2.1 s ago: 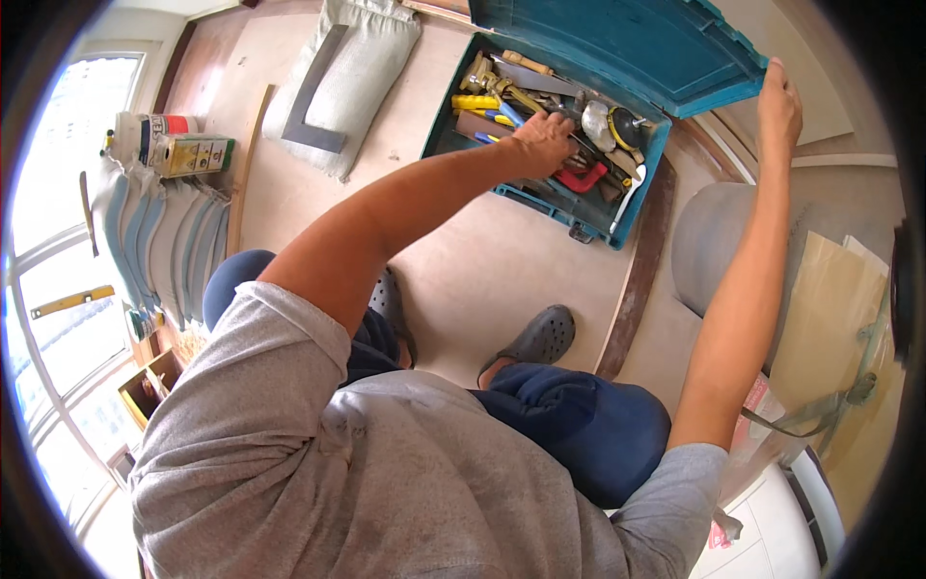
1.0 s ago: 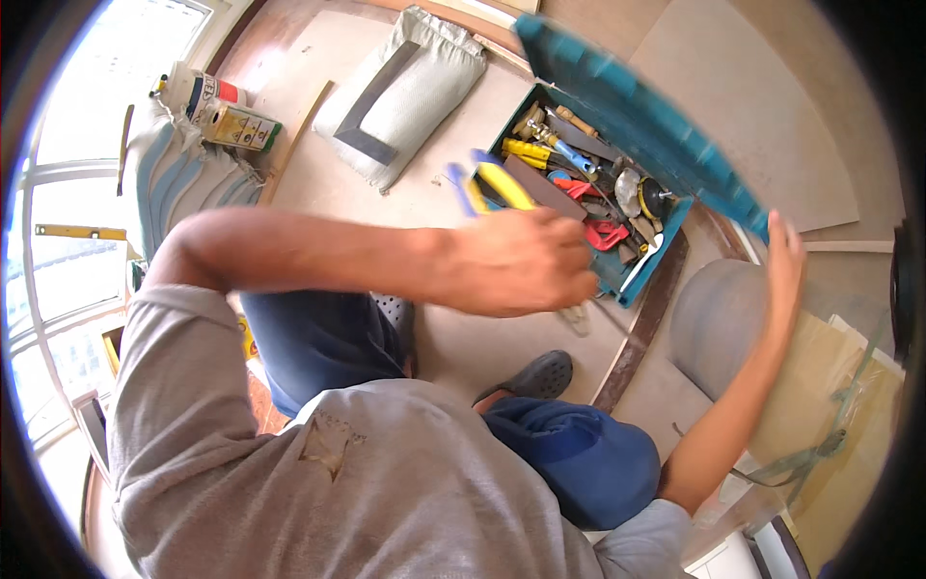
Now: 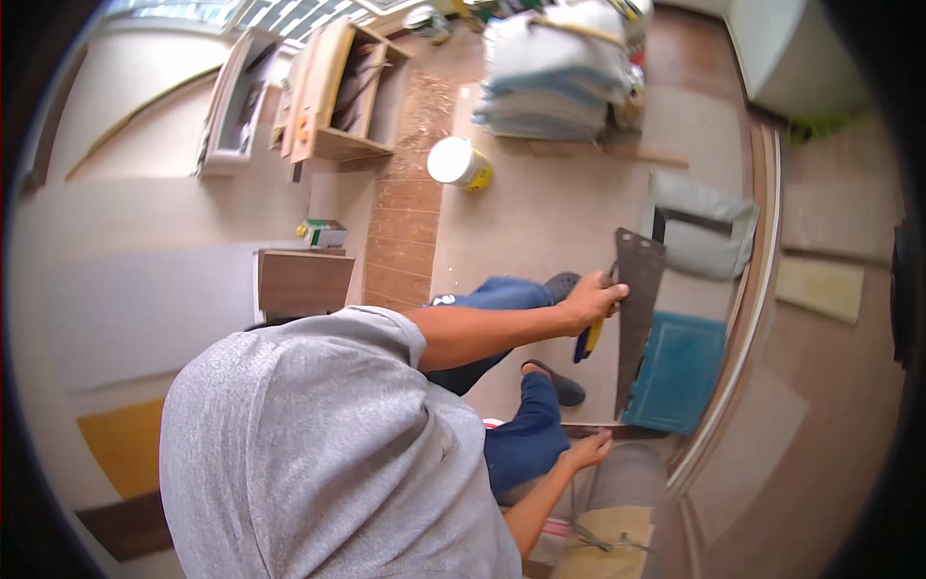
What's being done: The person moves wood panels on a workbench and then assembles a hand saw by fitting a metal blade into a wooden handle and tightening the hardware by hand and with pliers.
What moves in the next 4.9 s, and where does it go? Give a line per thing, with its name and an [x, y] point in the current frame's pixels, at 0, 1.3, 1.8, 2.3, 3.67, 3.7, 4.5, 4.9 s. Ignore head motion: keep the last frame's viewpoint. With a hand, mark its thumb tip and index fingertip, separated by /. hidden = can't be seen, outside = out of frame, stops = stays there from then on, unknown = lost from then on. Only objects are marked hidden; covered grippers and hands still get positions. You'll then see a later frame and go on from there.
yellow and blue pliers: [592, 330] [298, 226] [318, 229] [299, 133] [315, 88] stops
metal saw blade: [637, 297] [331, 50] [291, 49] [340, 52] [361, 53] [360, 53] [351, 68] [351, 70]
orange wooden saw handle: hidden [309, 128] [309, 128] [309, 128] [307, 129] [306, 129] [316, 110] [321, 107]
left hand: [628, 284]/[621, 287] [297, 220]/[300, 225] [314, 230]/[320, 232] [299, 122]/[302, 132] [320, 123]/[305, 134] [319, 123]/[304, 135] [329, 105]/[319, 109] [338, 103]/[325, 107]
right hand: [613, 429]/[605, 425] [350, 2]/[353, 17] [290, 7]/[295, 14] [334, 23]/[336, 30] [343, 23]/[344, 27] [342, 24]/[343, 28] [329, 37]/[327, 43] [328, 40]/[327, 45]

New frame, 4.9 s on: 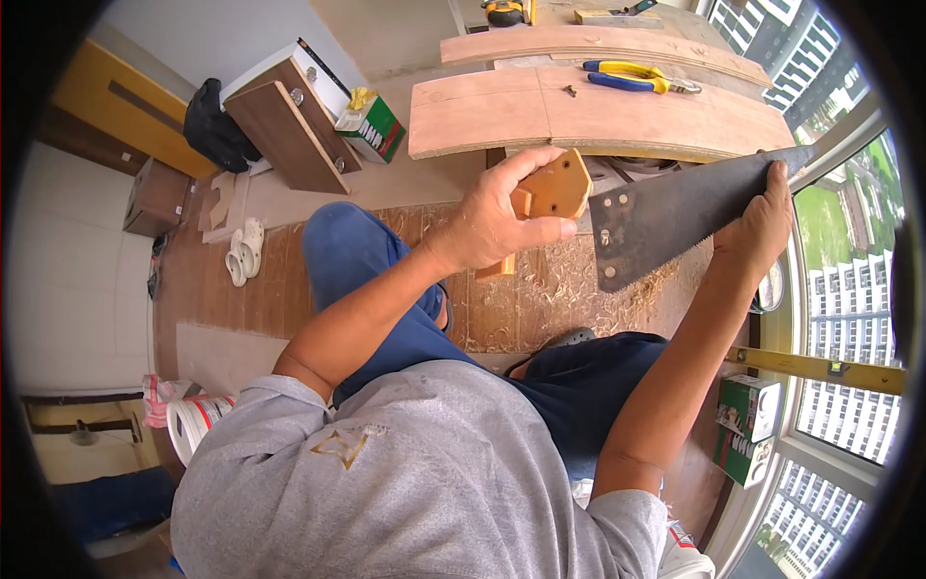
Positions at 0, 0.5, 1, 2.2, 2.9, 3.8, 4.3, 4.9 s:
metal saw blade: [681, 208] [672, 202] [689, 201] [685, 202] [688, 207] [599, 99] [478, 24] [479, 39]
orange wooden saw handle: [541, 197] [567, 220] [570, 227] [564, 233] [563, 239] [483, 166] [407, 99] [413, 110]
left hand: [568, 229]/[565, 158] [575, 249]/[579, 169] [579, 227]/[598, 175] [579, 217]/[601, 174] [583, 225]/[606, 186] [511, 147]/[529, 111] [426, 75]/[437, 58] [435, 86]/[443, 69]
right hand: [780, 161]/[762, 143] [767, 147]/[751, 132] [786, 161]/[767, 144] [773, 154]/[756, 142] [768, 153]/[750, 141] [695, 136]/[678, 124] [604, 83]/[593, 77] [576, 86]/[582, 83]

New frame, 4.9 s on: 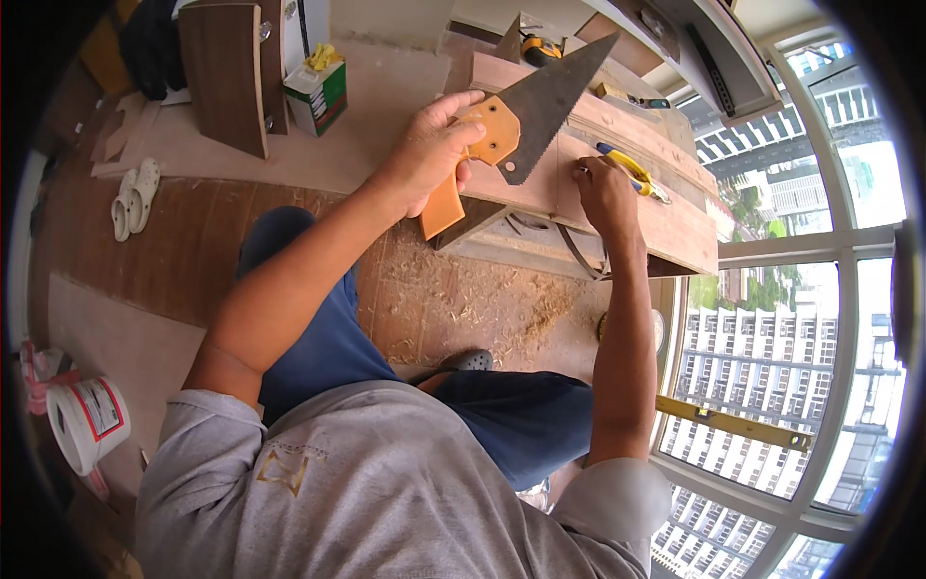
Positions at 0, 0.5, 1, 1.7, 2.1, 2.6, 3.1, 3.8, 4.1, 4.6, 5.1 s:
metal saw blade: [551, 98] [560, 123] [569, 119] [541, 121] [577, 107] [583, 115] [582, 119] [559, 89] [574, 81] [585, 92] [587, 106]
orange wooden saw handle: [472, 152] [486, 171] [496, 180] [479, 171] [479, 204] [493, 192] [473, 221] [484, 165] [488, 158] [500, 169] [508, 171]
small metal bolt: [582, 169] [597, 149] [537, 144] [568, 173] [530, 129] [526, 136] hidden hidden hidden hidden hidden
small metal bolt: hidden hidden hidden hidden hidden hidden [611, 187] [559, 178] [582, 156] hidden hidden
left hand: [484, 121]/[488, 99] [501, 146]/[504, 136] [510, 156]/[510, 145] [490, 148]/[495, 136] [513, 142]/[516, 142] [517, 152]/[517, 148] [507, 146]/[516, 151] [494, 109]/[497, 115] [501, 111]/[499, 111] [511, 123]/[510, 110] [518, 124]/[519, 112]
right hand: [582, 163]/[585, 159] [595, 150]/[591, 151] [544, 146]/[546, 142] [575, 169]/[575, 170] [542, 130]/[545, 126] [530, 137]/[536, 141] [517, 135]/[526, 146] [565, 170]/[568, 166] [591, 153]/[580, 152] [581, 122]/[577, 123] [588, 127]/[582, 130]

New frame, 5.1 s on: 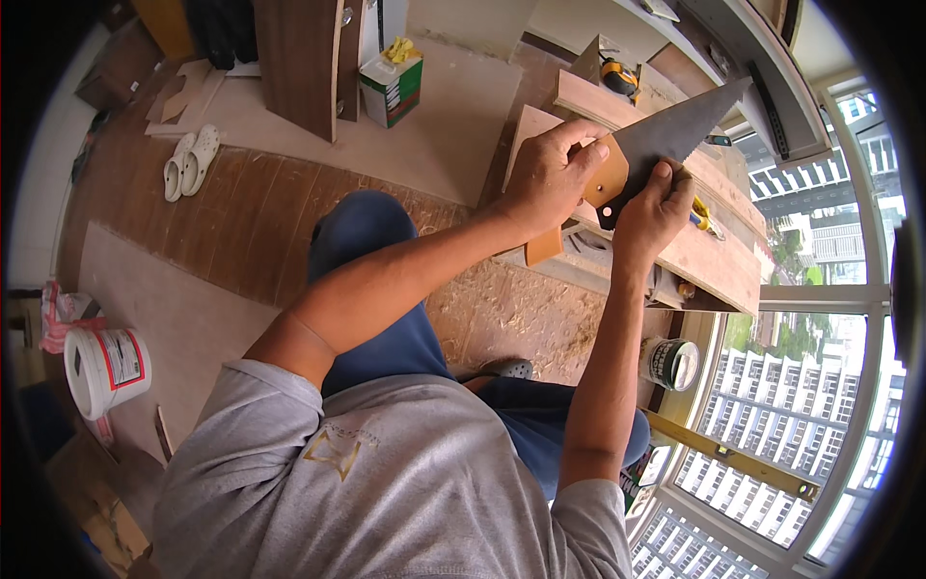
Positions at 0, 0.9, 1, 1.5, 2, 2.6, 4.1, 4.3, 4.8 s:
metal saw blade: [666, 139] [672, 137] [673, 140] [657, 135] [647, 129] [642, 122] [642, 107] [652, 126] [649, 129]
orange wooden saw handle: [589, 190] [593, 192] [594, 194] [572, 200] [577, 189] [574, 187] [561, 217] [551, 233] [567, 236]
small metal bolt: hidden hidden hidden [666, 176] [597, 182] [589, 183] hidden hidden hidden
left hand: [604, 147]/[604, 135] [608, 150]/[606, 135] [610, 151]/[608, 136] [599, 145]/[597, 132] [592, 142]/[588, 131] [590, 140]/[587, 131] [597, 134]/[604, 151] [600, 150]/[606, 172] [601, 156]/[613, 190]
right hand: [664, 158]/[657, 160] [669, 165]/[664, 166] [670, 167]/[665, 168] [667, 174]/[662, 175] [599, 180]/[606, 173] [596, 188]/[601, 179] [669, 181]/[664, 181] [680, 201]/[667, 193] [644, 206]/[633, 190]

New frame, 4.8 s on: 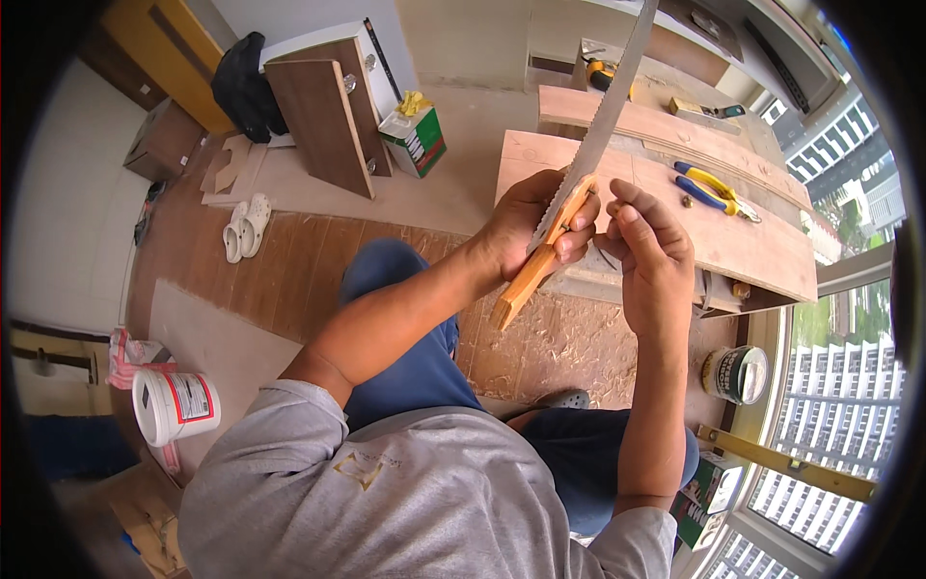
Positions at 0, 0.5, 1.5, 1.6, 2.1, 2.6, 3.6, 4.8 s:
metal saw blade: [605, 116] [644, 151] [659, 128] [647, 124] [642, 128] [665, 123] [655, 125] [623, 142]
orange wooden saw handle: [546, 253] [558, 286] [564, 276] [559, 274] [557, 273] [563, 271] [561, 275] [542, 273]
left hand: [564, 161]/[585, 193] [599, 190]/[604, 208] [597, 192]/[601, 204] [594, 185]/[599, 199] [585, 176]/[594, 195] [596, 186]/[596, 200] [593, 187]/[593, 199] [576, 178]/[584, 200]
right hand: [625, 202]/[614, 188] [623, 215]/[619, 208] [636, 205]/[625, 206] [629, 210]/[622, 203] [619, 210]/[617, 202] [632, 204]/[622, 219] [631, 202]/[625, 219] [613, 199]/[611, 207]

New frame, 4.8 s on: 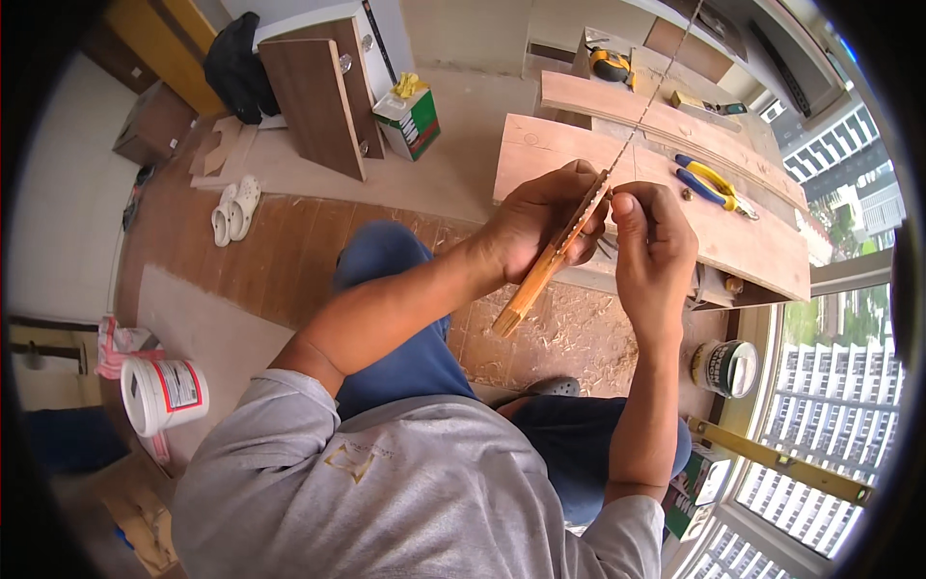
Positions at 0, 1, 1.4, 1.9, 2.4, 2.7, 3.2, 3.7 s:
metal saw blade: [634, 133] [625, 122] [624, 129] [631, 133] [633, 134] [632, 130] [675, 117] [676, 116]
left hand: [585, 166]/[592, 189] [581, 170]/[589, 188] [571, 167]/[596, 192] [583, 171]/[590, 191] [582, 171]/[587, 195] [587, 170]/[590, 191] [596, 175]/[598, 189] [599, 181]/[597, 190]

